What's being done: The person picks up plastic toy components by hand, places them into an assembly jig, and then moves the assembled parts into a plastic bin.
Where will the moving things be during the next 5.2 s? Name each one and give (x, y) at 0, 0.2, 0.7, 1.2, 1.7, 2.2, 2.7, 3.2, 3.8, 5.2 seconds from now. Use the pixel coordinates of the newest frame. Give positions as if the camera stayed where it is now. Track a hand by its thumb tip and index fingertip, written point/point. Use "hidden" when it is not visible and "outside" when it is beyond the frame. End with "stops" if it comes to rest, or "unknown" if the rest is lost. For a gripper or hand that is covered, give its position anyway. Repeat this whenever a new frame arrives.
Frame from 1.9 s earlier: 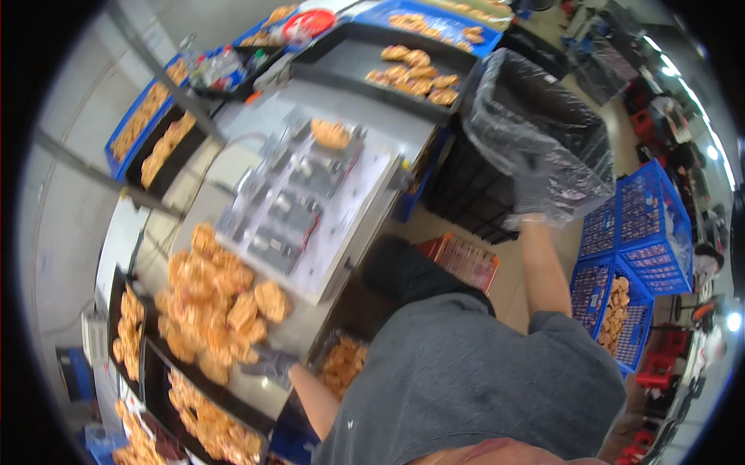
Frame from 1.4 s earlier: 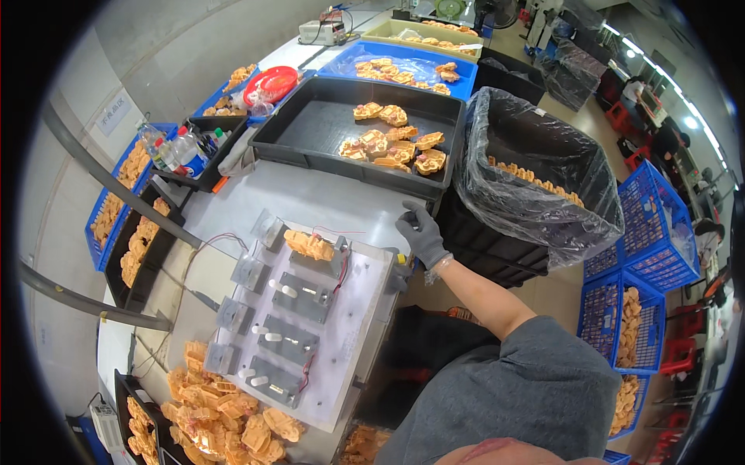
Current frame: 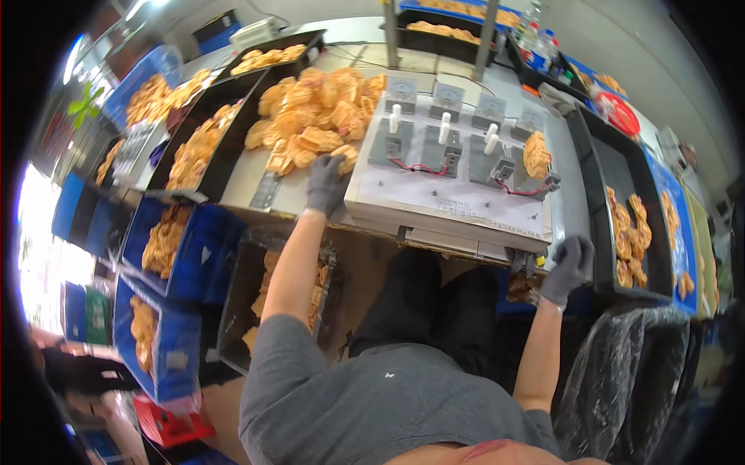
orange plastic toy gearbox: (343, 158) (307, 166) (446, 108) (453, 110) (446, 130) stops
left hand: (346, 175)/(340, 157) (297, 171)/(299, 161) (445, 102)/(436, 88) (465, 127)/(457, 108) (431, 166)/(422, 146) (422, 168)/(419, 152) (419, 169)/(418, 155) (519, 215)/(527, 204) (532, 207)/(535, 200) (536, 218)/(545, 184)
right hand: (571, 237)/(569, 237) (480, 195)/(491, 174) (444, 195)/(448, 172) (444, 197)/(447, 173) (431, 199)/(444, 184) (521, 215)/(527, 208) (528, 216)/(535, 221) (529, 217)/(535, 221) (528, 223)/(537, 211) (541, 215)/(542, 208)

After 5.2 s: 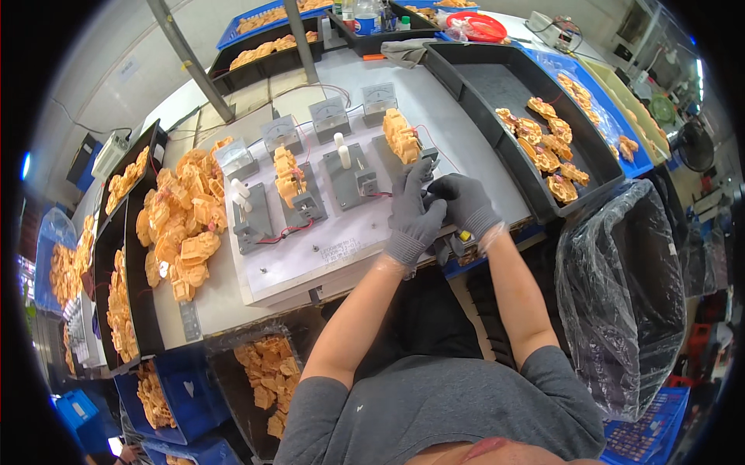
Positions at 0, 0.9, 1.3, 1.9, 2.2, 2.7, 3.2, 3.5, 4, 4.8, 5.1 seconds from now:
orange plastic toy gearbox: (400, 136) (577, 110) hidden hidden hidden hidden hidden hidden hidden hidden hidden
orange plastic toy gearbox: (200, 246) (200, 246) (200, 246) (200, 246) (211, 227) (177, 226) (389, 111) (397, 107) (400, 135) stops
left hand: (435, 202)/(426, 160) (419, 208)/(395, 175) (414, 209)/(397, 182) (210, 262)/(199, 255) (220, 228)/(219, 223) (169, 245)/(157, 228) (365, 96)/(359, 85) (409, 114)/(396, 98) (441, 163)/(430, 136) (295, 249)/(285, 242) (278, 262)/(268, 256)
right hand: (440, 192)/(437, 183) (586, 103)/(590, 112) (554, 66)/(564, 65) (447, 171)/(435, 148) (458, 191)/(451, 171) (438, 176)/(444, 152) (426, 194)/(429, 171) (425, 200)/(427, 174) (425, 195)/(431, 168) (320, 254)/(318, 245) (329, 249)/(321, 228)

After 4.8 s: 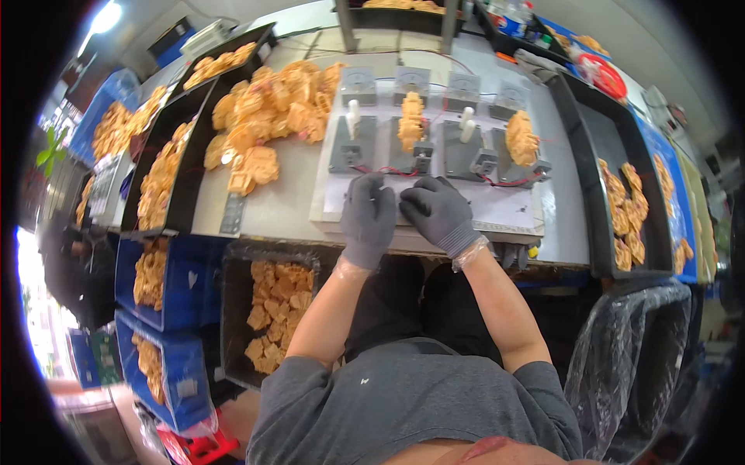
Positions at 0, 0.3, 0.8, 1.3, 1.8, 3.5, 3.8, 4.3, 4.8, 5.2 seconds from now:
orange plastic toy gearbox: (261, 165) (261, 165) (262, 160) (290, 151) (258, 173) (389, 110) (416, 93) (414, 115) stops
left hand: (386, 190)/(380, 179) (364, 195)/(357, 184) (278, 167)/(264, 162) (303, 171)/(292, 155) (236, 191)/(253, 175) (379, 108)/(373, 87) (430, 106)/(420, 86) (447, 122)/(425, 96) (401, 173)/(396, 160) (409, 169)/(405, 160)
right hand: (408, 205)/(409, 197) (418, 205)/(419, 183) (415, 204)/(417, 183) (417, 210)/(421, 184) (415, 209)/(423, 181) (617, 168)/(629, 159) (416, 197)/(423, 157) (412, 195)/(419, 164) (417, 196)/(423, 183) (526, 202)/(532, 205)

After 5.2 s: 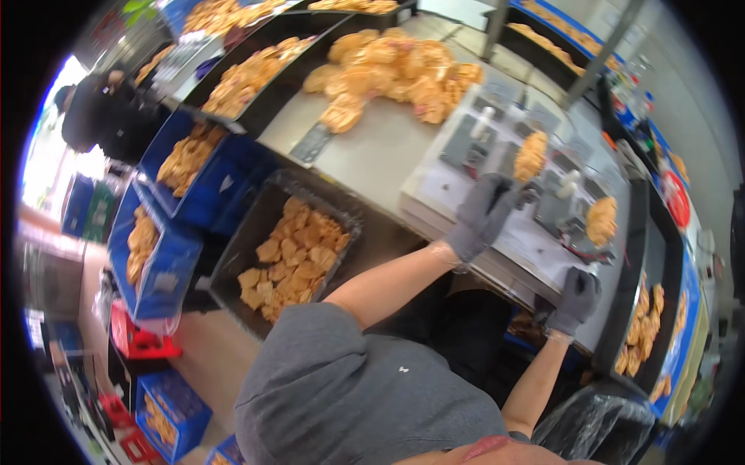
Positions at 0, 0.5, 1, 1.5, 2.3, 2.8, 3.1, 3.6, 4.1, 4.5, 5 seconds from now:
orange plastic toy gearbox: (601, 221) (601, 221) (601, 221) (601, 221) (601, 221) (601, 221) (612, 196) (647, 230) (664, 250) stops
orange plastic toy gearbox: (341, 113) (348, 108) (358, 139) (340, 146) (583, 295) (590, 298) (580, 296) (595, 268) (615, 206) (602, 218) (602, 218)
left hand: (510, 194)/(509, 185) (361, 123)/(348, 108) (349, 148)/(351, 124) (351, 156)/(336, 143) (567, 308)/(576, 281) (576, 305)/(586, 286) (566, 302)/(576, 285) (589, 257)/(594, 235) (616, 219)/(619, 202) (606, 263)/(619, 239) (466, 211)/(471, 204)
right hand: (575, 271)/(578, 276) (575, 269)/(576, 278) (575, 270)/(577, 278) (570, 268)/(572, 277) (562, 291)/(583, 276) (612, 245)/(614, 232) (619, 200)/(628, 182) (651, 256)/(658, 250) (581, 260)/(590, 256) (572, 267)/(592, 259) (532, 250)/(539, 244)

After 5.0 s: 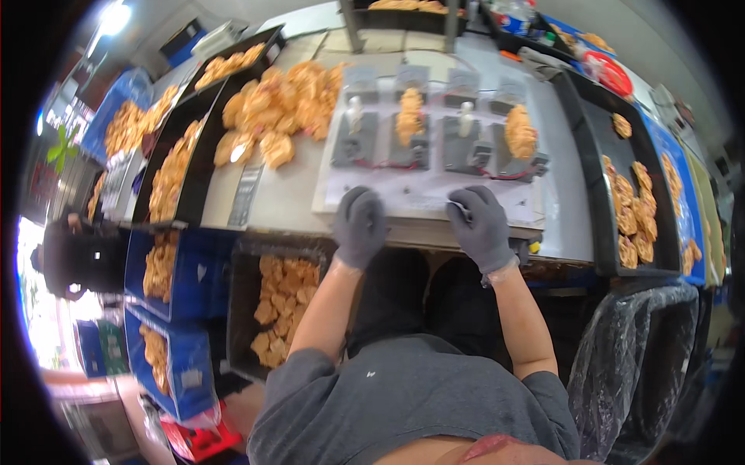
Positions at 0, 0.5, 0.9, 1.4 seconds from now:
orange plastic toy gearbox: (276, 149) (276, 149) (287, 162) (276, 186)
left hand: (376, 201)/(373, 193) (338, 172)/(336, 163) (299, 178)/(290, 155) (280, 189)/(269, 179)
right hand: (459, 202)/(463, 193) (412, 198)/(413, 187) stops

